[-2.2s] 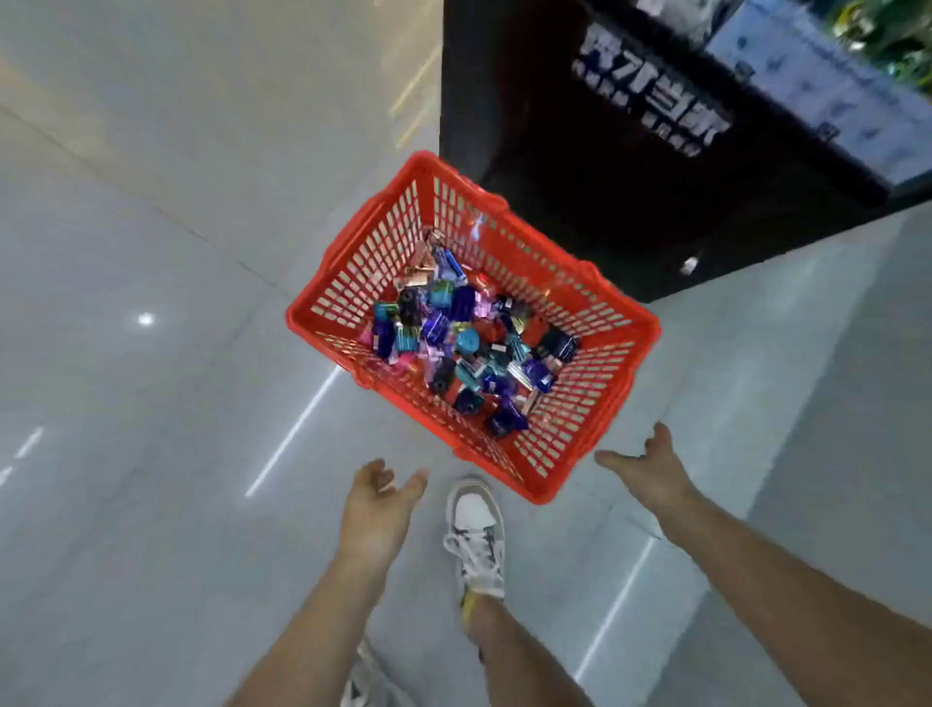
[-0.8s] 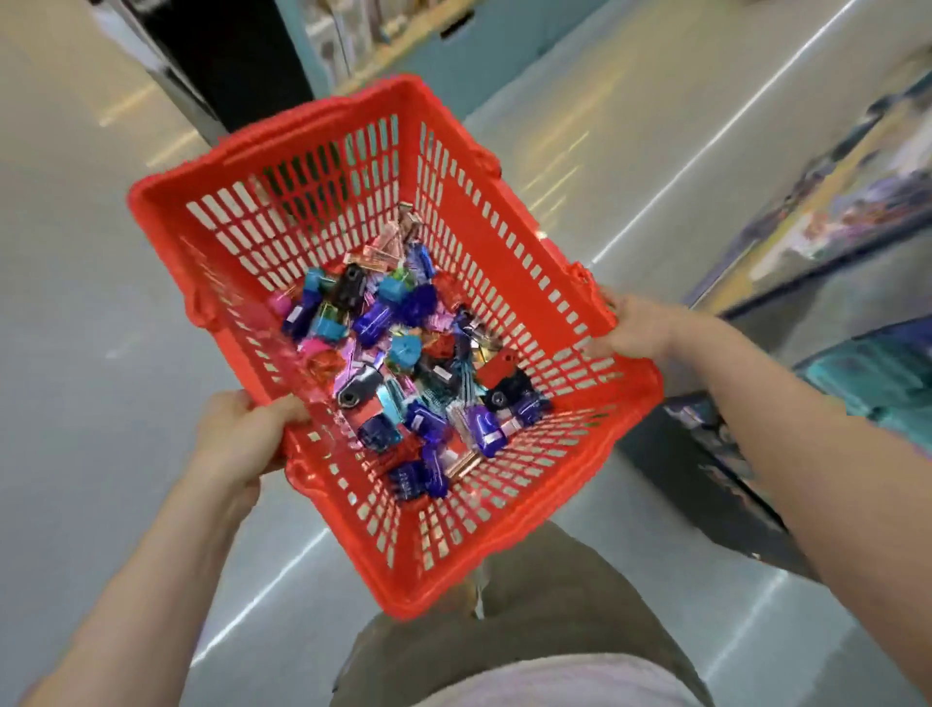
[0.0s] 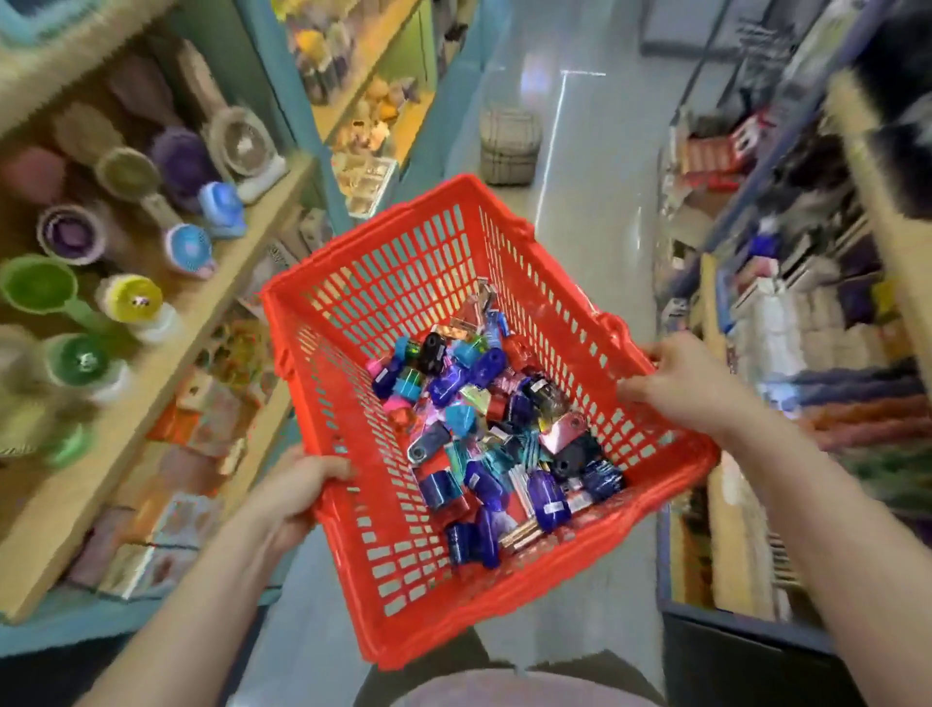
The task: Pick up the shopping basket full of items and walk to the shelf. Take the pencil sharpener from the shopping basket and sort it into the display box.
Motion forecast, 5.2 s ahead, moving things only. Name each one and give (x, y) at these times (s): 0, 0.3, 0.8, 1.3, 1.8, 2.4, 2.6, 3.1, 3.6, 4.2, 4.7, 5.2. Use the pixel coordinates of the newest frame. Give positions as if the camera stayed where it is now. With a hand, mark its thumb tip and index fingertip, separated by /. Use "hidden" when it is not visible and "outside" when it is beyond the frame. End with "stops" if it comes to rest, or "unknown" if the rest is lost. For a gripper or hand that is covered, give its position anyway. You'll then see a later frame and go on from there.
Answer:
red plastic shopping basket: (481, 415) (516, 241) (581, 92) (641, 27) (673, 57) (649, 133) (641, 149) (622, 178) (622, 181) (630, 184) stops
left hand: (351, 484)/(365, 462) (428, 254)/(437, 238) (538, 90)/(540, 83) outside/(601, 1) outside/(659, 2) (653, 96)/(657, 93) (642, 104)/(649, 104) (627, 133)/(635, 132) (634, 132)/(636, 131) (634, 144)/(632, 148) (635, 194)/(650, 198) (626, 195)/(637, 200)
right hand: (623, 393)/(611, 393) (666, 217)/(682, 202) (619, 117)/(623, 108) (657, 39)/(659, 36) (686, 56)/(689, 64) (652, 113)/(666, 125) (642, 143)/(656, 148) (622, 186)/(631, 192) (625, 184)/(636, 200) (636, 163)/(639, 166) (639, 208)/(652, 218) (645, 200)/(642, 206)

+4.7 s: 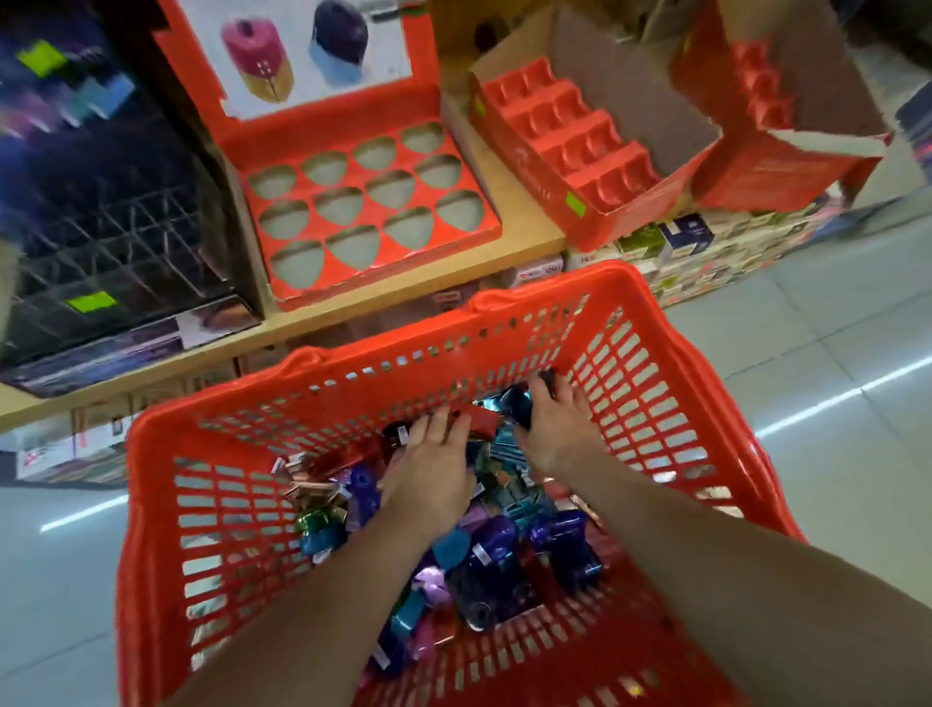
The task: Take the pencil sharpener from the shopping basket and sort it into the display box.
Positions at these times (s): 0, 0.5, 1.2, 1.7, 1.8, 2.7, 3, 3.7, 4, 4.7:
dark blue triangular sharpener: hidden hidden (428, 376) (490, 231) (499, 215) (417, 160) (402, 118) (420, 129) (410, 126) (410, 126)
black rectangular sharpener: (520, 404) (504, 429) (487, 360) (544, 232) (551, 217) (487, 172) (506, 206) (519, 205) (545, 125) (538, 21)
red rectangular sharpener: hidden hidden hidden (559, 316) (570, 298) (527, 240) hidden hidden hidden hidden
low red display box: (585, 131) (585, 131) (585, 131) (585, 131) (585, 131) (585, 131) (585, 131) (585, 131) (585, 131) (583, 151)
left hand: (473, 464)/(463, 405) (468, 498)/(468, 449) (405, 342)/(433, 330) (477, 146)/(501, 184) (498, 148)/(516, 179) (442, 182)/(452, 117) (415, 137)/(420, 63) (424, 133)/(418, 101) (537, 65)/(539, 100) (542, 0)/outside
right hand: (512, 426)/(531, 372) (495, 413)/(507, 419) (479, 343)/(461, 337) (511, 209)/(508, 216) (521, 188)/(496, 199) (452, 172)/(464, 109) (472, 198)/(494, 152) (477, 203)/(516, 166) (500, 152)/(582, 50) (646, 200)/(714, 109)

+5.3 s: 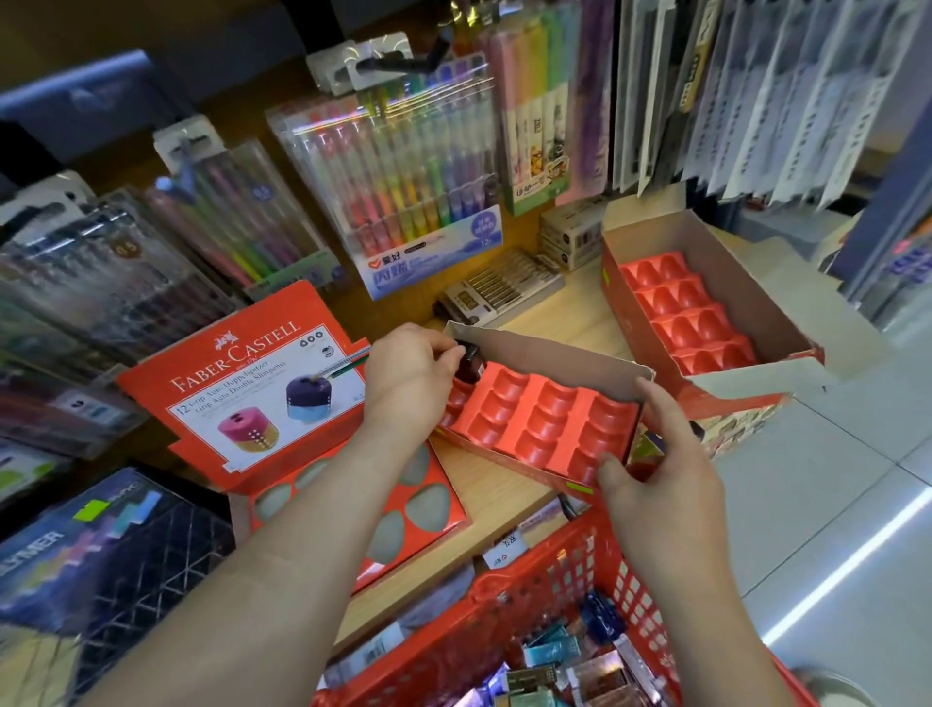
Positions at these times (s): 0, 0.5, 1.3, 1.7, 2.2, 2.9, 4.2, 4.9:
red rectangular sharpener: hidden (591, 453) (491, 350) (502, 365) stops
low red display box: (539, 411) (528, 398) (555, 410) (551, 409) (532, 393) stops
left hand: (455, 339)/(455, 339) (616, 490)/(573, 452) (513, 354)/(493, 322) (521, 369)/(494, 333) (438, 584)/(464, 585) outside outside outside
right hand: (599, 448)/(637, 372) (605, 401)/(601, 378) (590, 444)/(637, 379) (597, 455)/(638, 386) (609, 535)/(605, 529) outside outside outside

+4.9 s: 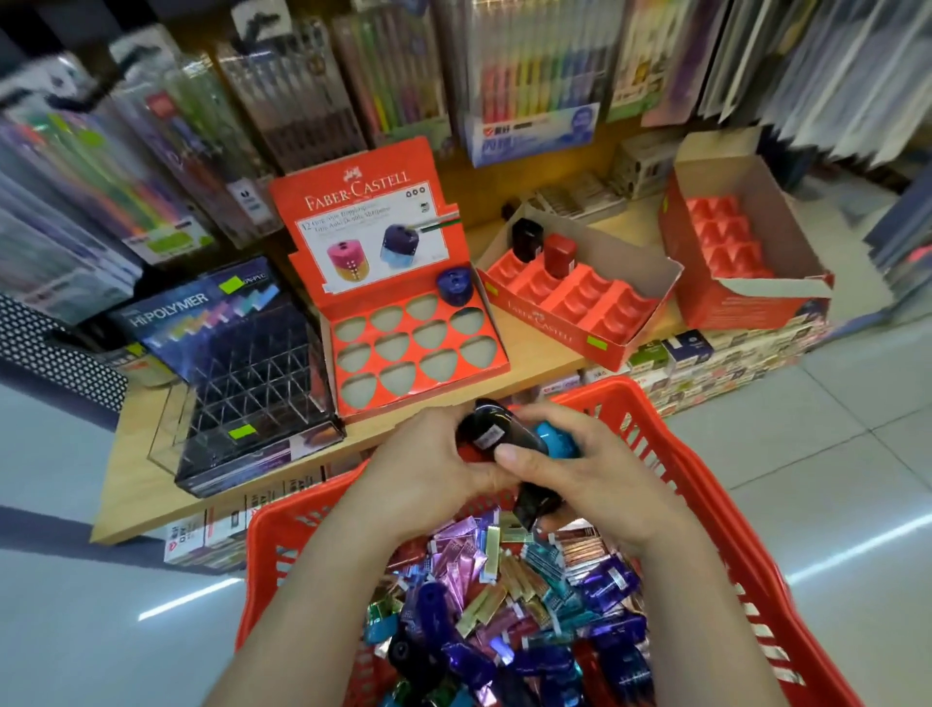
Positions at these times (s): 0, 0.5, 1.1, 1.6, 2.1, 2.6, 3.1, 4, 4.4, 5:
red rectangular sharpener: (475, 455) (499, 361) (524, 270) (547, 265) stops
black rectangular sharpener: (534, 500) (536, 423) (600, 348) (644, 336) (617, 330) (561, 301) (567, 341) (512, 247) stops
smoky black oval sharpener: (498, 430) (563, 353) (638, 287) (692, 278) (679, 283) (670, 292) (616, 296) (671, 301) (667, 300) (637, 263)
turquoise and green sharpener: (555, 442) (543, 396) (612, 324) (656, 312) (650, 320) (644, 338) (614, 356) (663, 355) (661, 352) (692, 331)
left hand: (529, 466)/(521, 437) (500, 338)/(493, 317) (526, 273)/(547, 258) (545, 276)/(554, 242) (574, 251)/(567, 262) (555, 283)/(552, 305) (585, 339)/(582, 295) (513, 253)/(524, 222) (528, 238)/(514, 225) (673, 273)/(660, 253)
right hand: (496, 449)/(492, 429) (560, 358)/(531, 348) (632, 293)/(611, 291) (693, 281)/(663, 281) (670, 286)/(649, 285) (672, 288)/(640, 286) (620, 294)/(596, 300) (657, 305)/(664, 284) (651, 303)/(661, 281) (660, 301)/(695, 246)

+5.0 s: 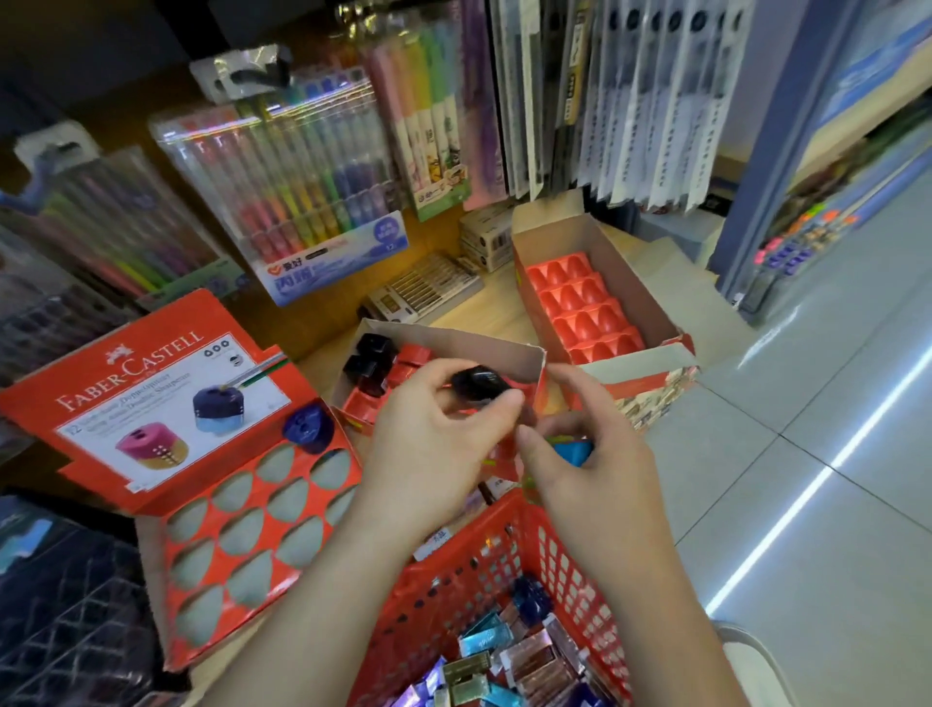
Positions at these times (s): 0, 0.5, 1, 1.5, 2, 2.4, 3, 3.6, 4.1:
smoky black oval sharpener: (481, 386) (509, 300) (551, 261) (531, 295) (525, 286) stops
turquoise and green sharpener: (561, 458) (714, 442) (731, 413) (734, 403) (724, 409) (680, 408) (366, 492) (268, 448) (267, 453)
tall red display box with flaps: (594, 306) (606, 307) (619, 330) (604, 332) (591, 320) stops
left hand: (520, 394)/(501, 371) (536, 289)/(513, 254) (573, 271)/(563, 242) (533, 290)/(533, 267) (566, 314)/(570, 286) (739, 443)/(706, 368) (392, 503)/(350, 465) (292, 446)/(249, 432) (284, 595)/(293, 625)
right hand: (518, 426)/(534, 357) (629, 397)/(644, 391) (689, 392)/(677, 356) (693, 369)/(682, 362) (670, 384)/(676, 316) (724, 398)/(655, 376) (430, 475)/(406, 473) (389, 543)/(333, 517) (438, 612)/(400, 594)

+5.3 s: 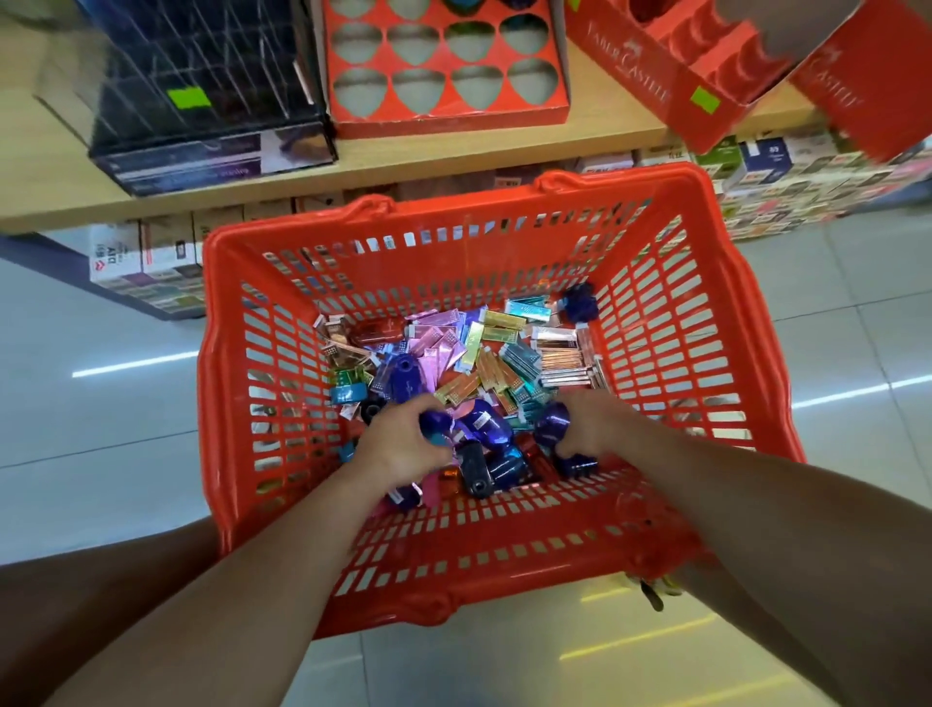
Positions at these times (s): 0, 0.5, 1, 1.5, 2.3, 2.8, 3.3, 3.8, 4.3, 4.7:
purple oval sharpener: (441, 426) (472, 262) (494, 162) (502, 48) outside outside outside outside stops
purple oval sharpener: (550, 426) (518, 261) (551, 193) (585, 81) outside outside outside outside outside outside
purple oval sharpener: hidden (553, 290) (537, 255) (590, 157) outside outside outside outside outside outside
turquoise and green sharpener: hidden (476, 323) (498, 238) (530, 151) outside outside outside outside outside (912, 83)
left hand: (449, 449)/(451, 413) (471, 293)/(492, 263) (512, 176)/(509, 163) (511, 57)/(506, 1) outside outside outside outside outside outside
right hand: (553, 455)/(554, 407) (501, 279)/(503, 268) (505, 192)/(478, 191) (550, 97)/(521, 91) outside outside/(918, 36) outside outside outside outside/(927, 5)

